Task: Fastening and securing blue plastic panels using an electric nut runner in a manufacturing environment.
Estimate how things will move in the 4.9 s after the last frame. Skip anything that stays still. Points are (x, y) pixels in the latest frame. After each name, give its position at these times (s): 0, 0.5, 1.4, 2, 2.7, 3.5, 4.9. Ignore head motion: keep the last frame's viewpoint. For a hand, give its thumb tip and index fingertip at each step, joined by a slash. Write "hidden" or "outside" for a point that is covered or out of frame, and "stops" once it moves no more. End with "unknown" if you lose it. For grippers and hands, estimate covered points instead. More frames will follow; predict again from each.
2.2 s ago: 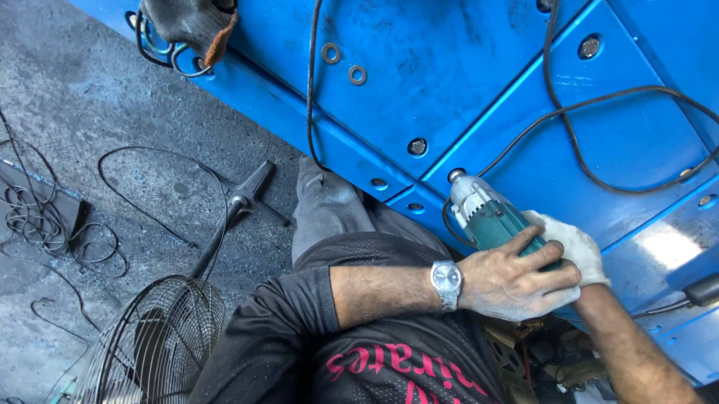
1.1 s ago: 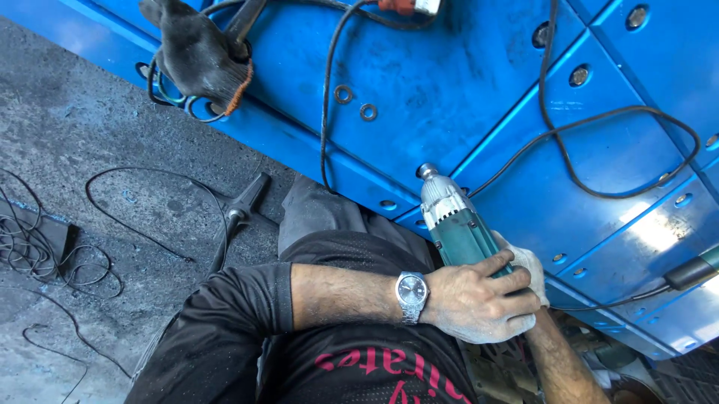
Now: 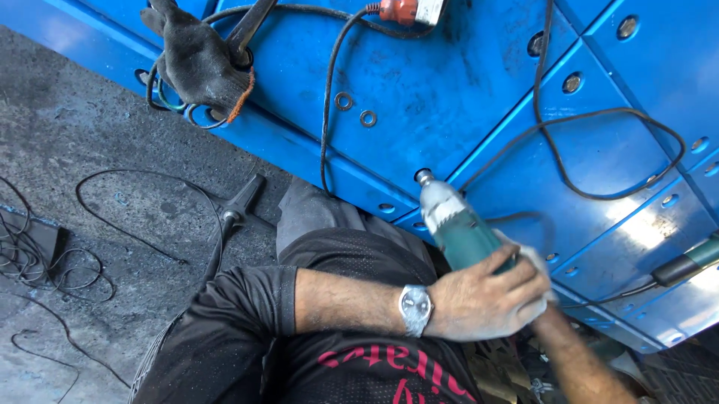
green electric nut runner: (458, 227) (464, 222) (467, 222) (463, 220) (459, 220) (505, 240) (602, 136)
left hand: (517, 316)/(526, 299) (511, 277)/(542, 258) (531, 283)/(543, 260) (532, 287)/(541, 266) (526, 287)/(535, 266) (516, 318)/(534, 311) (435, 205)/(454, 181)
right hand: (502, 257)/(502, 242) (481, 257)/(499, 247) (493, 231)/(508, 238) (546, 260)/(536, 250) (564, 290)/(573, 283) (553, 279)/(565, 268) (567, 170)/(585, 168)

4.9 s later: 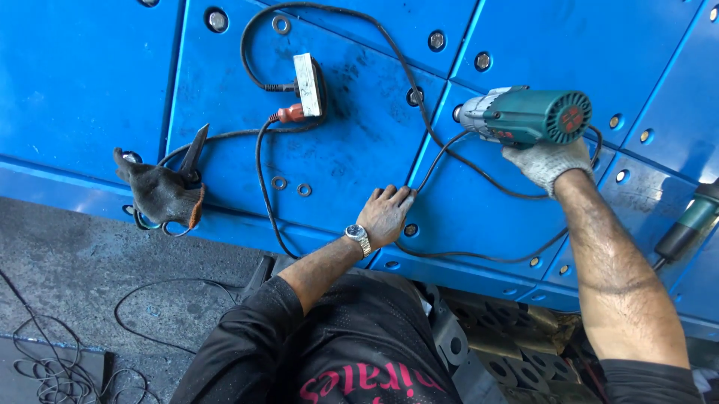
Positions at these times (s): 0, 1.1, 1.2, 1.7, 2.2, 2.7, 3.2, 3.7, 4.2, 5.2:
green electric nut runner: (522, 117) (519, 110) (521, 107) (521, 110) (525, 107) (573, 72) (514, 76) (510, 73) (510, 69) (510, 67)
left hand: (402, 217)/(413, 191) (421, 164)/(430, 127) (420, 166)/(428, 128) (416, 171)/(423, 133) (418, 169)/(426, 133) stops
right hand: (503, 155)/(520, 148) (500, 149)/(511, 143) (501, 149)/(513, 144) (503, 150)/(515, 143) (509, 151)/(520, 136) (537, 120)/(549, 104) (492, 119)/(504, 107) (499, 112)/(504, 72) (496, 110)/(501, 66) (498, 113)/(509, 64)

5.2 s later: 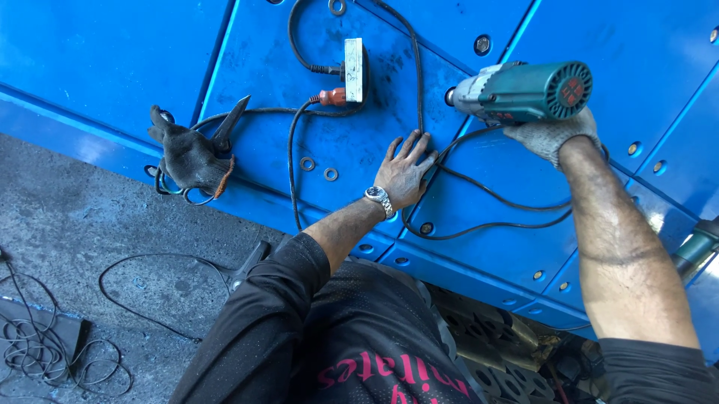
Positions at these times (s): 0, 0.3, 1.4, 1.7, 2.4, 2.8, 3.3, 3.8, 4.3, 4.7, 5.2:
green electric nut runner: (521, 92) (521, 93) (565, 52) (546, 46) (552, 35) (550, 33) (553, 36) (547, 37) (542, 39) (604, 50) (571, 81)
left hand: (422, 184)/(436, 154) (420, 184)/(435, 154) (417, 193)/(432, 163) (416, 194)/(431, 165) (415, 194)/(430, 164) (415, 194)/(429, 163) (416, 194)/(429, 163) (414, 194)/(429, 163) stops
right hand: (507, 135)/(520, 89) (503, 132)/(518, 90) (534, 101)/(548, 88) (530, 90)/(538, 75) (525, 84)/(538, 51) (525, 84)/(537, 75) (529, 84)/(541, 37) (527, 84)/(536, 45) (527, 89)/(531, 59) (571, 105)/(582, 96) (565, 123)/(575, 101)

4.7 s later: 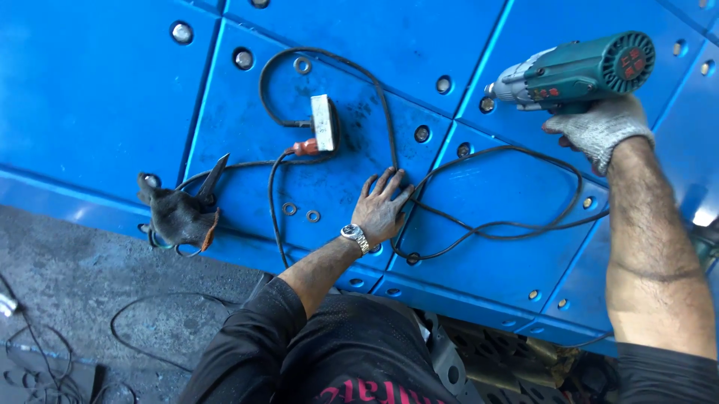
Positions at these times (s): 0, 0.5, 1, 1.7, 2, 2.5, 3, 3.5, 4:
green electric nut runner: (571, 75) (545, 102) (550, 92) (555, 92) (555, 91) (555, 92) (536, 80) (576, 144) (537, 254)
dark work glove with orange cuff: (180, 218) (180, 218) (180, 218) (180, 218) (180, 218) (180, 218) (180, 218) (180, 218) (183, 193)
left hand: (400, 219)/(412, 188) (398, 220)/(409, 189) (399, 220)/(408, 188) (397, 219)/(407, 188) (397, 217)/(407, 187) (396, 215)/(406, 184) (382, 224)/(375, 199) (230, 254)/(207, 243) (216, 187)/(199, 182)
right hand: (544, 130)/(555, 118) (542, 143)/(552, 120) (531, 135)/(542, 125) (534, 137)/(543, 131) (534, 135)/(542, 126) (535, 135)/(543, 131) (527, 121)/(530, 111) (546, 181)/(551, 175) (499, 279)/(506, 266)

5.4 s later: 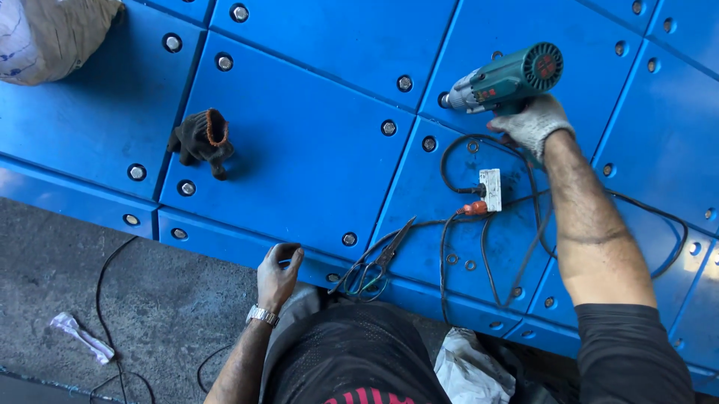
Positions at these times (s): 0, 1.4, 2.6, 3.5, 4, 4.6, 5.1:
green electric nut runner: (506, 82) (482, 58) (483, 59) (438, 29) (434, 24) (447, 17) (439, 14)
left hand: (302, 250)/(296, 247) (311, 242)/(307, 240) (310, 240)/(306, 238) (309, 241)/(306, 239) (306, 241)/(303, 240) (308, 241)/(305, 240) (309, 235)/(306, 234)
right hand: (491, 126)/(496, 116) (488, 99)/(490, 70) (489, 100)/(493, 67) (446, 74)/(454, 57) (458, 58)/(464, 35) (458, 61)/(445, 26) (453, 57)/(435, 27)

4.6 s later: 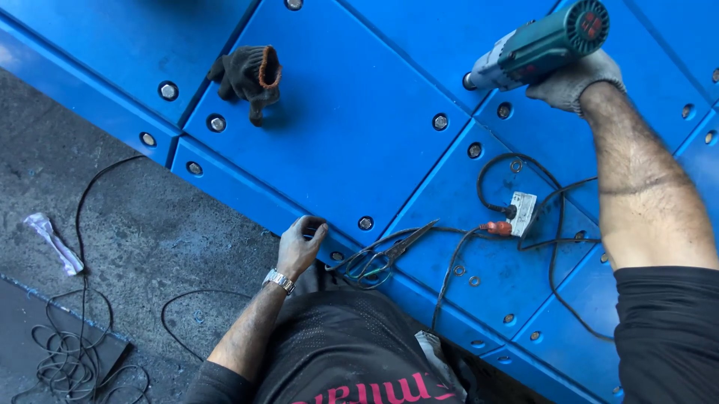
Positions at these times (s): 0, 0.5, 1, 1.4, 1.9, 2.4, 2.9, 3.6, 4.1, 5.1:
green electric nut runner: (537, 49) (532, 45) (535, 41) (536, 42) (536, 52) (501, 101) (502, 105) (507, 98) (516, 96) (508, 102)
large scissors with teal handles: (392, 254) (392, 254) (392, 254) (392, 254) (392, 254) (392, 254) (392, 254) (406, 242) (348, 147) (341, 120)
left hand: (327, 226)/(323, 223) (329, 220)/(326, 217) (330, 220)/(326, 217) (329, 220)/(325, 217) (319, 229)/(316, 226) (326, 231)/(322, 228) (362, 250)/(357, 237) (406, 247)/(400, 229) (356, 145)/(346, 131) (343, 217)/(343, 192)
right hand: (532, 96)/(530, 57) (530, 90)/(522, 56) (533, 86)/(529, 51) (537, 90)/(542, 58) (550, 98)/(559, 77) (509, 143)/(515, 123) (521, 123)/(540, 108) (508, 135)/(515, 100) (518, 131)/(512, 95) (522, 130)/(530, 102)

